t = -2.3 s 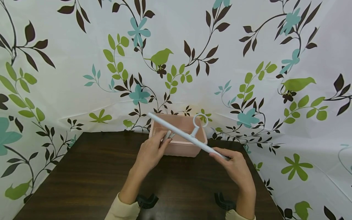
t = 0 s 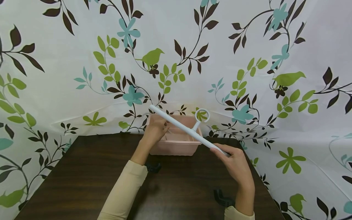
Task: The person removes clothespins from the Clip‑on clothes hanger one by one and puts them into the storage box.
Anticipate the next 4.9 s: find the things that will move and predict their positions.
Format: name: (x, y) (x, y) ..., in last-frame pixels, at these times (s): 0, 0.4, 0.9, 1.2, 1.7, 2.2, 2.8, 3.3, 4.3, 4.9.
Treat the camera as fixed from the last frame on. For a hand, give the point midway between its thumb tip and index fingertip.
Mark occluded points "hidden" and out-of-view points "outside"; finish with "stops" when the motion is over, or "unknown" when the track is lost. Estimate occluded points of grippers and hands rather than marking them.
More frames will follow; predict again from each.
white clip-on clothes hanger: (191, 133) (191, 133) (185, 134) (180, 137) (177, 143) (173, 149) (170, 165) (170, 175) (169, 172) (168, 172)
small pale clothespin: (166, 126) (165, 137) stops
left hand: (167, 126) (163, 124) (143, 121) (150, 123) (148, 135) (141, 143) (138, 167) (140, 181) (140, 178) (140, 176)
right hand: (212, 149) (211, 148) (205, 149) (201, 151) (198, 155) (194, 162) (194, 174) (192, 182) (188, 177) (188, 177)

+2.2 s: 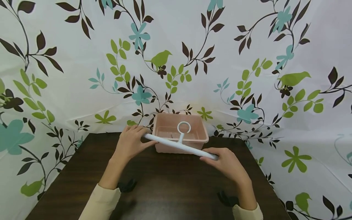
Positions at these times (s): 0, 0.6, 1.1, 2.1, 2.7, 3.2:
white clip-on clothes hanger: (180, 146) (177, 161) (177, 172) (175, 169) stops
left hand: (150, 139) (147, 162) (148, 176) (148, 174) stops
right hand: (200, 158) (201, 170) (198, 178) (194, 174) stops

